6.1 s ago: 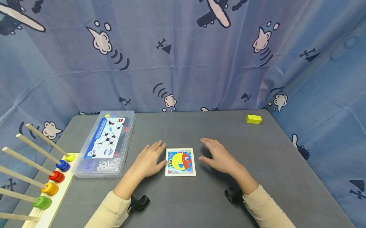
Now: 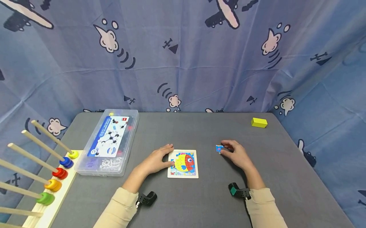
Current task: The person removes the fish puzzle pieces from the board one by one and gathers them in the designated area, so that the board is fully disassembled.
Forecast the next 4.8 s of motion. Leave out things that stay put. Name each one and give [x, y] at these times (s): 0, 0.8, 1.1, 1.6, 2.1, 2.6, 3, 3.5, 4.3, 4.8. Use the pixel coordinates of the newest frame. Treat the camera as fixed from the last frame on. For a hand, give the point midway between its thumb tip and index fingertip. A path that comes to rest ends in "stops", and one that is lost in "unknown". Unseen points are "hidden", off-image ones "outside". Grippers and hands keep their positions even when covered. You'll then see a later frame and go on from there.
right hand: [227, 146] [206, 149] [196, 152] [187, 154] [185, 157] [185, 158] [185, 158] [185, 156] stops

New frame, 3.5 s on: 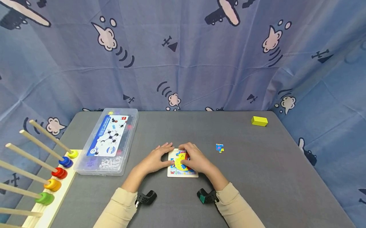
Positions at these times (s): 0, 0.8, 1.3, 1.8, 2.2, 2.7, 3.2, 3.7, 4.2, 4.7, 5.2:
yellow, red and blue edge puzzle piece: [182, 155] [181, 155] [181, 155] [181, 155] [185, 152] [201, 146] [217, 145] [228, 146] [235, 147] stops
right hand: [185, 155] [187, 155] [187, 154] [188, 153] [191, 151] [206, 144] [223, 143] [235, 145] [241, 146] stops

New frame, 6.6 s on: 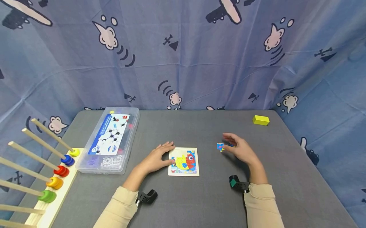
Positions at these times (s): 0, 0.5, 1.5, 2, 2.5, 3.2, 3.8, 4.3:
right hand: [229, 140] [215, 141] [193, 155] [194, 158] [194, 158] [194, 155] [196, 152] [197, 152]

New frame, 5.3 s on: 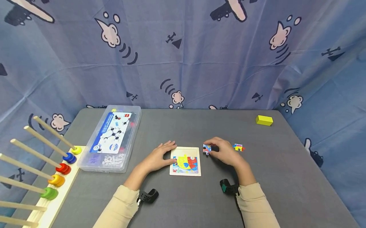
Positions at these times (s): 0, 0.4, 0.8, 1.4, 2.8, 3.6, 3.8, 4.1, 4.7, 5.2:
blue and red corner puzzle piece: [207, 149] [227, 147] [245, 145] [252, 149] stops
right hand: [213, 148] [234, 145] [251, 144] [259, 147] [260, 145] [234, 143] [223, 144] [208, 148] [184, 159] [182, 162]

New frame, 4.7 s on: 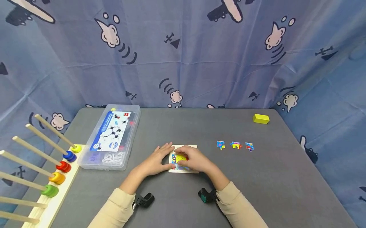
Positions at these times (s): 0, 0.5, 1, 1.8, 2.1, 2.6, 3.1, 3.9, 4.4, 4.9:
yellow and blue fish-tail puzzle piece: [176, 159] [177, 159] [177, 158] [178, 157] [180, 156] [193, 155] [213, 155] [222, 155] stops
right hand: [183, 157] [181, 159] [181, 159] [183, 156] [184, 155] [198, 155] [217, 155] [227, 155] stops

